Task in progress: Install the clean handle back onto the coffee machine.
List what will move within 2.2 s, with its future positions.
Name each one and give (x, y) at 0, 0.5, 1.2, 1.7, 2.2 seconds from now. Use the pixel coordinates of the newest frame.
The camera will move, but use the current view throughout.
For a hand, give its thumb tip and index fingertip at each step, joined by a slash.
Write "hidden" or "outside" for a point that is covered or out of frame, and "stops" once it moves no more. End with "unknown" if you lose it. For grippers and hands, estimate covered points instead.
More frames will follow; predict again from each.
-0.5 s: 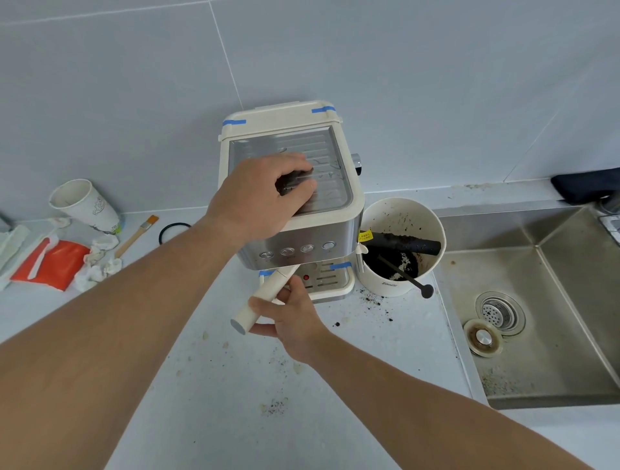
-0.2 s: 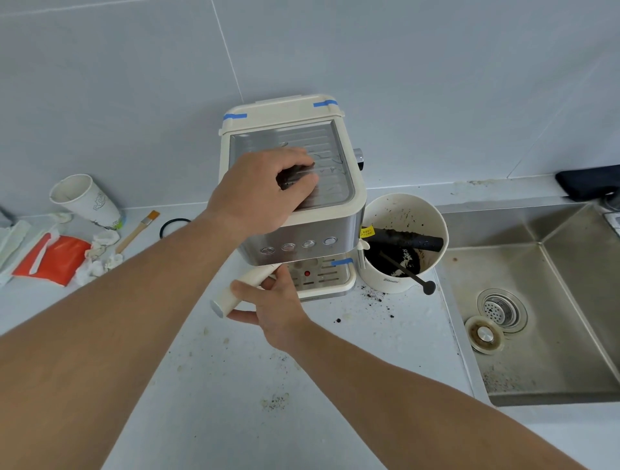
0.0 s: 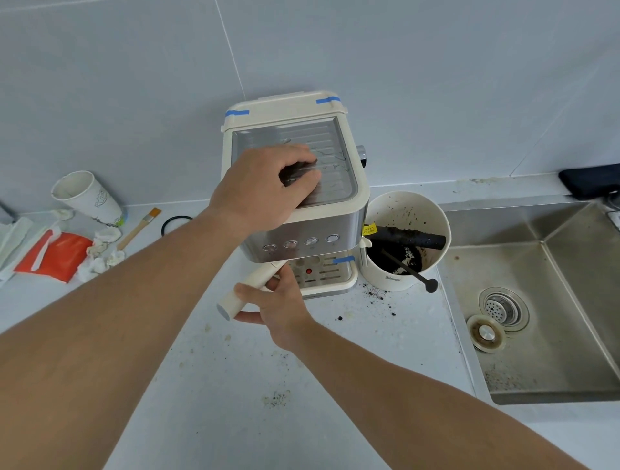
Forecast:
cream portafilter handle: (249, 289) (249, 280) (243, 285) (246, 289) (286, 302)
left hand: (315, 169)/(317, 157) (316, 167)/(317, 158) (316, 168)/(316, 156) (317, 168)/(318, 158) (323, 184)/(324, 154)
right hand: (232, 292)/(251, 267) (236, 275)/(257, 262) (227, 288)/(248, 268) (231, 292)/(249, 267) (266, 307)/(277, 279)

